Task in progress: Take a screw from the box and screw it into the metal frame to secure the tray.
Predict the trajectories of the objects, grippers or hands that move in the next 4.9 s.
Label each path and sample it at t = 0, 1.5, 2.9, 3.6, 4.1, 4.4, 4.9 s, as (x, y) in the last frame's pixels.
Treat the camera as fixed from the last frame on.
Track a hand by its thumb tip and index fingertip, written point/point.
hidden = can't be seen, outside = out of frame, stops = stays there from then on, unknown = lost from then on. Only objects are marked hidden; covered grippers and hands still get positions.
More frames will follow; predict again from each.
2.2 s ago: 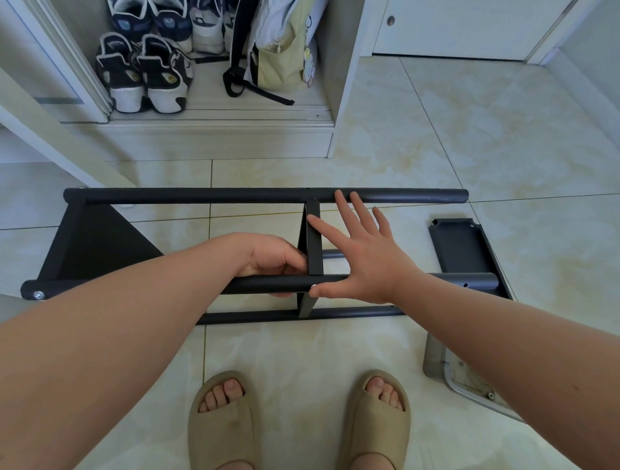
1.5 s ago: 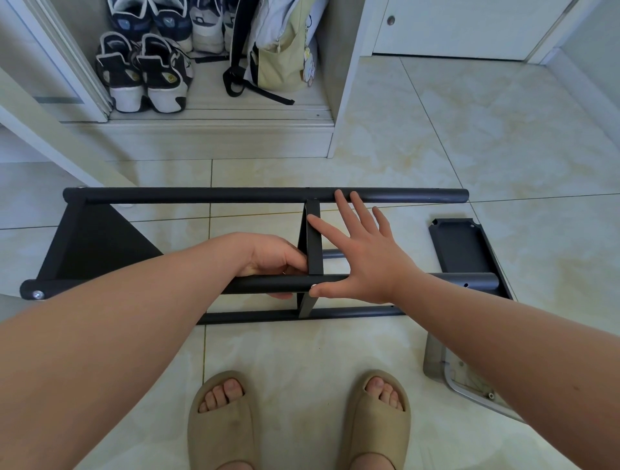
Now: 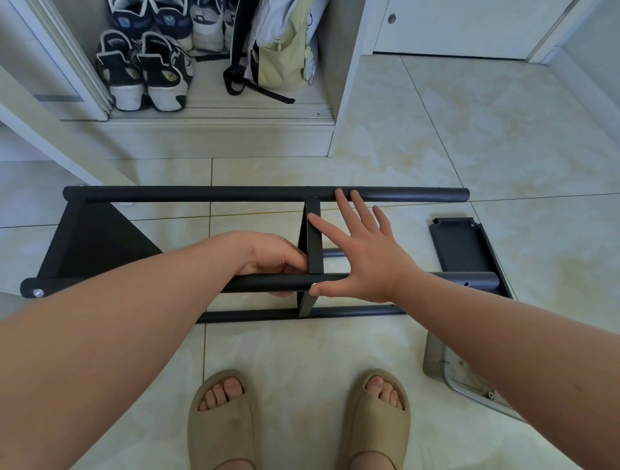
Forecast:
black metal rack frame: (312, 246) (311, 263) (298, 232) stops
left hand: (310, 275)/(315, 279) (248, 246)/(256, 239) (262, 184)/(262, 167) (311, 262)/(295, 278) (311, 260)/(298, 273) (350, 263)/(347, 236) (452, 370)/(461, 353)
right hand: (310, 286)/(312, 211) (352, 239)/(349, 228) (311, 181)/(313, 163) (316, 290)/(322, 283) (323, 289)/(326, 272) (408, 316)/(405, 280) (484, 362)/(481, 357)

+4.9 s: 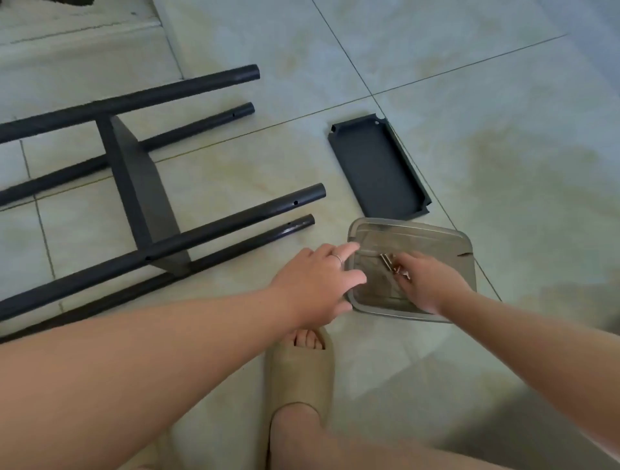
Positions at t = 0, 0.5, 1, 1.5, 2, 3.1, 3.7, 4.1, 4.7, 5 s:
silver screw: hidden hidden hidden (304, 220) (155, 253) (146, 262) stops
left hand: (351, 298)/(361, 275) (355, 292)/(352, 282) (360, 286)/(363, 267) (249, 228)/(249, 214) (106, 224)/(110, 227) (147, 229)/(149, 253) stops
right hand: (396, 274)/(394, 269) (386, 259)/(393, 255) (393, 251)/(396, 253) (306, 224)/(304, 223) (162, 252)/(153, 256) (155, 272)/(149, 271) (157, 267)/(145, 270) stops

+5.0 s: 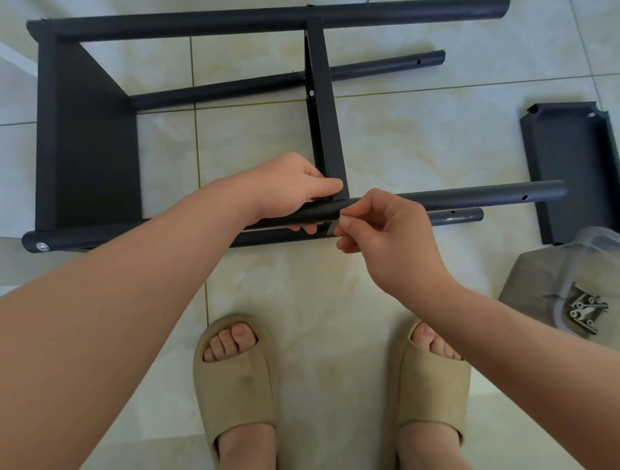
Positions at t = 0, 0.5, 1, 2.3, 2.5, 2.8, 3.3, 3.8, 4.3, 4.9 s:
small silver nut: hidden hidden hidden hidden outside outside (355, 138) hidden hidden hidden
left hand: (342, 180)/(332, 207) (341, 181)/(328, 198) (448, 177)/(438, 179) (578, 301)/(557, 295) (574, 254)/(543, 257) (576, 173)/(594, 230) (356, 138)/(381, 121) (302, 177)/(317, 171) (316, 202)/(322, 203) (320, 203)/(330, 205)
right hand: (350, 222)/(345, 225) (342, 210)/(367, 216) (506, 267)/(506, 223) (591, 322)/(591, 318) outside outside (437, 151)/(432, 135) (345, 216)/(362, 208) (328, 219)/(319, 132) (325, 215)/(323, 129)

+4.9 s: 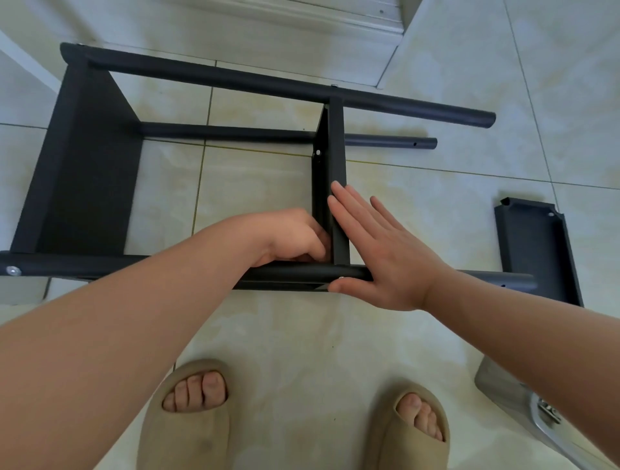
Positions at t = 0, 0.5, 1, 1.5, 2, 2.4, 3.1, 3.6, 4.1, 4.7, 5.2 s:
left hand: (318, 262)/(327, 264) (321, 261)/(330, 264) (328, 261)/(336, 265) (332, 261)/(335, 268) (333, 262)/(335, 269) (331, 261)/(337, 270) (332, 262)/(336, 268) (331, 262)/(335, 268) (329, 263)/(336, 270) (327, 261)/(340, 273) (332, 259)/(339, 271)

